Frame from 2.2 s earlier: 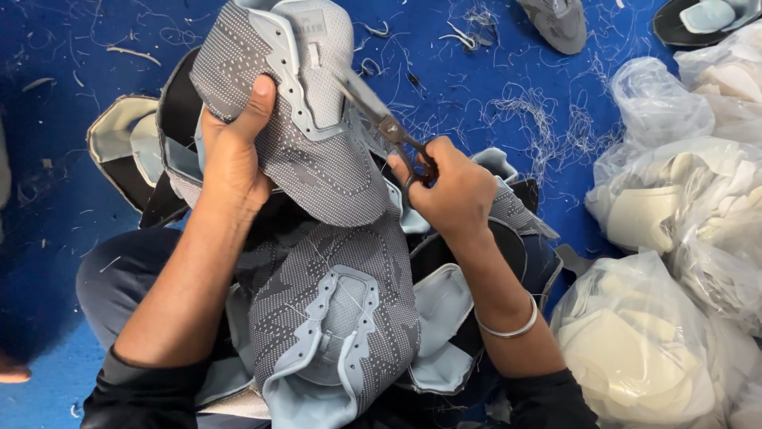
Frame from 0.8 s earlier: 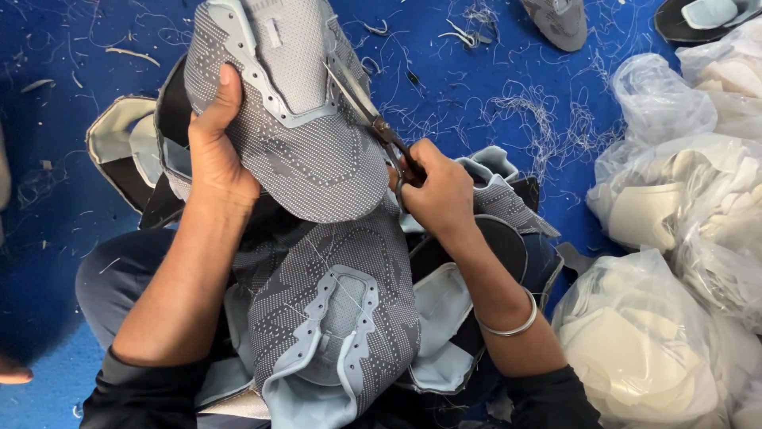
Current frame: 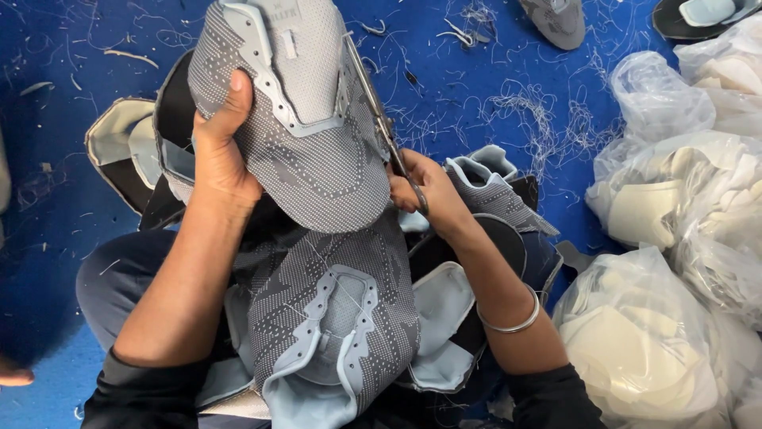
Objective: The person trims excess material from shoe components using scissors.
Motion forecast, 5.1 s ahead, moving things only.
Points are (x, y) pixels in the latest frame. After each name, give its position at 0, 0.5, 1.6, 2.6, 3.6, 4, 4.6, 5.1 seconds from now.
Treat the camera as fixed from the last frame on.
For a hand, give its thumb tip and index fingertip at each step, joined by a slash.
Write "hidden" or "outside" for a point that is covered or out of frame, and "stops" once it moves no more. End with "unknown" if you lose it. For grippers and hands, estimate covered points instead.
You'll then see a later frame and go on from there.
metal scissors with dark handles: (385, 125) (382, 124) (412, 102) (446, 157) (516, 104) (411, 126) (388, 129) (387, 130)
gray knit shoe upper with light blue lining: (298, 113) (301, 115) (283, 99) (331, 137) (401, 106) (297, 70) (266, 60) (277, 66)
left hand: (239, 78)/(251, 56) (244, 80)/(253, 58) (200, 66)/(245, 49) (332, 151)/(283, 118) (362, 153)/(370, 138) (287, 89)/(294, 70) (270, 84)/(277, 74) (285, 92)/(293, 87)
right hand: (386, 179)/(389, 178) (384, 177)/(382, 174) (399, 157)/(401, 163) (386, 196)/(415, 158) (458, 173)/(438, 126) (394, 160)/(420, 155) (404, 151)/(427, 151) (391, 156)/(429, 165)

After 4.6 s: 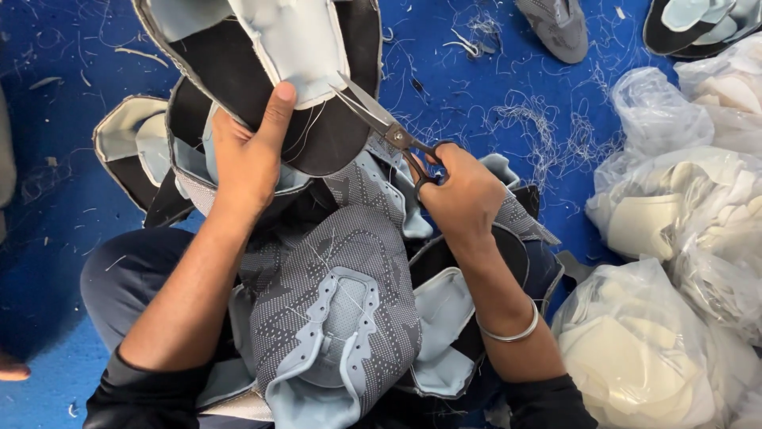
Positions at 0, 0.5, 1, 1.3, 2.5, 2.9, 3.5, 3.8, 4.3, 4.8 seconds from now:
metal scissors with dark handles: (396, 136) (395, 137) (386, 147) (388, 146) (410, 132) (379, 152) (375, 153) (392, 141) (396, 134) (401, 130)
gray knit shoe upper with light blue lining: (283, 66) (293, 72) (292, 72) (304, 75) (304, 87) (289, 76) (293, 82) (296, 86) (318, 96) (330, 101)
left hand: (287, 88)/(293, 79) (300, 97)/(307, 92) (294, 92)/(303, 87) (303, 98)/(312, 91) (299, 102)/(291, 73) (293, 92)/(281, 75) (293, 96)/(285, 79) (295, 103)/(282, 71) (319, 119)/(310, 86) (330, 125)/(323, 96)
right hand: (412, 158)/(434, 159) (399, 162)/(435, 172) (384, 173)/(430, 181) (385, 172)/(429, 181) (387, 177)/(419, 177) (374, 189)/(415, 190) (375, 186)/(420, 189) (379, 185)/(422, 190) (383, 174)/(428, 176) (399, 161)/(437, 176)

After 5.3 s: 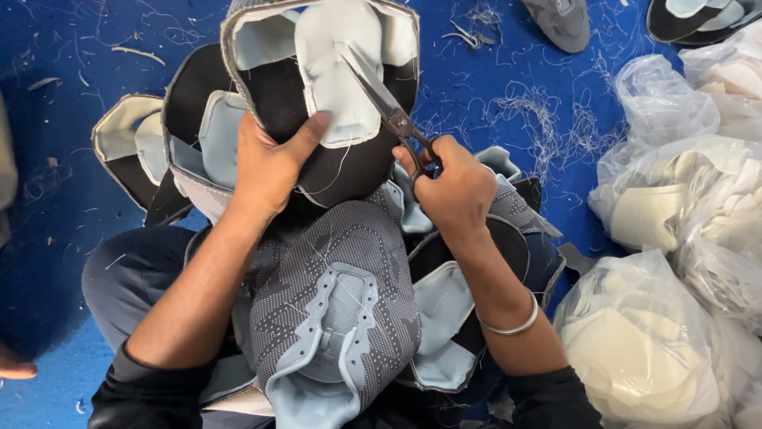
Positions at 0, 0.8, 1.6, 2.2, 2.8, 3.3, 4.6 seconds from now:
metal scissors with dark handles: (399, 123) (404, 118) (473, 102) (469, 98) (462, 106) (375, 138) (379, 139)
gray knit shoe upper with light blue lining: (327, 95) (326, 96) (355, 108) (358, 113) (336, 84) (256, 62) (258, 66)
left hand: (325, 121)/(322, 96) (322, 114)/(324, 91) (345, 144)/(341, 120) (364, 157)/(352, 122) (348, 141)/(343, 104) (293, 98)/(270, 57) (293, 99)/(273, 48)
right hand: (393, 152)/(431, 161) (390, 165)/(419, 174) (411, 161)/(417, 135) (422, 152)/(423, 141) (420, 144)/(428, 146) (373, 171)/(411, 171) (382, 169)/(424, 175)

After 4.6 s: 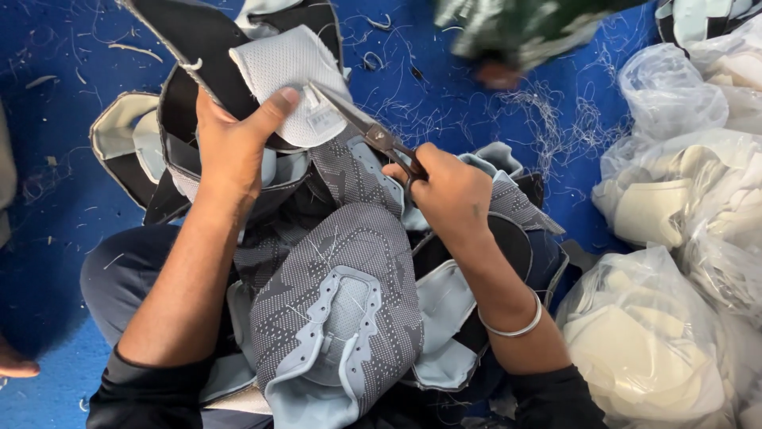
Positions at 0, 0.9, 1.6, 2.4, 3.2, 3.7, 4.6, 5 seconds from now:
metal scissors with dark handles: (379, 137) (485, 95) (551, 113) (581, 109) (640, 134) (563, 94) (530, 91) (489, 85)
gray knit shoe upper with light blue lining: (256, 66) (350, 98) (422, 103) (469, 94) (691, 72) (673, 38) stops
left hand: (291, 98)/(270, 47) (352, 164)/(348, 120) (323, 128)/(291, 152) (317, 128)/(308, 116) (338, 134)/(315, 152) (350, 143)/(310, 172) (340, 153)/(315, 139) (328, 164)/(317, 142)
right hand: (383, 167)/(424, 173) (446, 148)/(438, 130) (461, 151)/(458, 115) (497, 149)/(488, 103) (711, 143)/(666, 111) (534, 100)/(522, 117) (495, 107)/(485, 121) (447, 136)/(439, 142)

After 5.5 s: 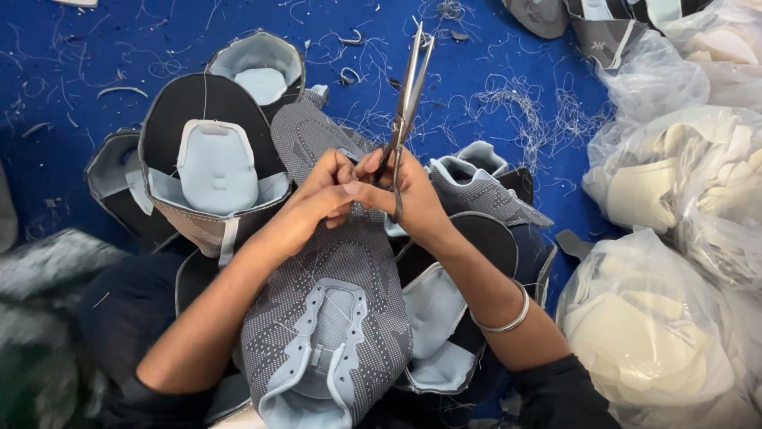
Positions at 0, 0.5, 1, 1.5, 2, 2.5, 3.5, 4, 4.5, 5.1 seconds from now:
metal scissors with dark handles: (400, 125) (386, 130) (372, 144) (369, 151) (367, 152) (365, 156) (362, 154) (360, 151) (359, 152) (394, 121)
left hand: (352, 184)/(343, 182) (360, 190)/(352, 183) (369, 195)/(353, 187) (369, 195)/(353, 187) (369, 196)/(356, 191) (370, 196)/(357, 191) (372, 197)/(357, 196) (373, 196)/(358, 195) (374, 195)/(358, 195) (329, 158)/(307, 124)
right hand: (354, 190)/(369, 168) (364, 190)/(372, 171) (359, 191)/(368, 170) (357, 199)/(366, 176) (358, 198)/(362, 172) (359, 198)/(361, 173) (361, 197)/(360, 174) (361, 192)/(367, 177) (361, 194)/(364, 175) (378, 153)/(373, 169)

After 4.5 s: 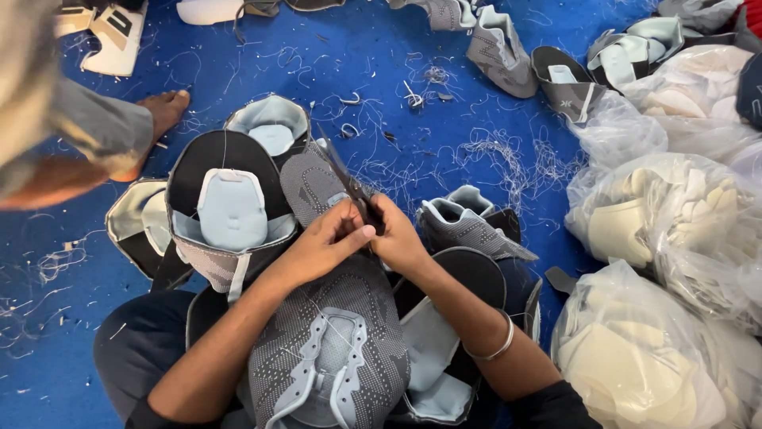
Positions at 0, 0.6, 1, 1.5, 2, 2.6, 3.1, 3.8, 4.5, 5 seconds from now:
metal scissors with dark handles: (356, 194) (386, 167) (408, 165) (408, 163) (406, 164) (438, 160) (405, 160) (442, 175) (434, 165) (451, 150)
gray knit shoe upper with light blue lining: (316, 189) (316, 189) (316, 189) (316, 189) (342, 209) (308, 197) (304, 207) (334, 217) (338, 212) (362, 217)
left hand: (370, 232)/(356, 232) (329, 199)/(311, 170) (304, 207)/(269, 180) (298, 210)/(282, 180) (291, 221)/(296, 175) (254, 165)/(255, 156) (273, 182)/(271, 172) (259, 165)/(294, 167) (303, 187)/(312, 179) (278, 176)/(298, 184)
right hand: (358, 232)/(361, 215) (373, 195)/(369, 209) (393, 184)/(385, 202) (391, 183)/(382, 203) (388, 185)/(381, 205) (417, 173)/(410, 186) (383, 188)/(375, 205) (403, 183)/(401, 175) (402, 180)/(389, 186) (431, 174)/(400, 172)

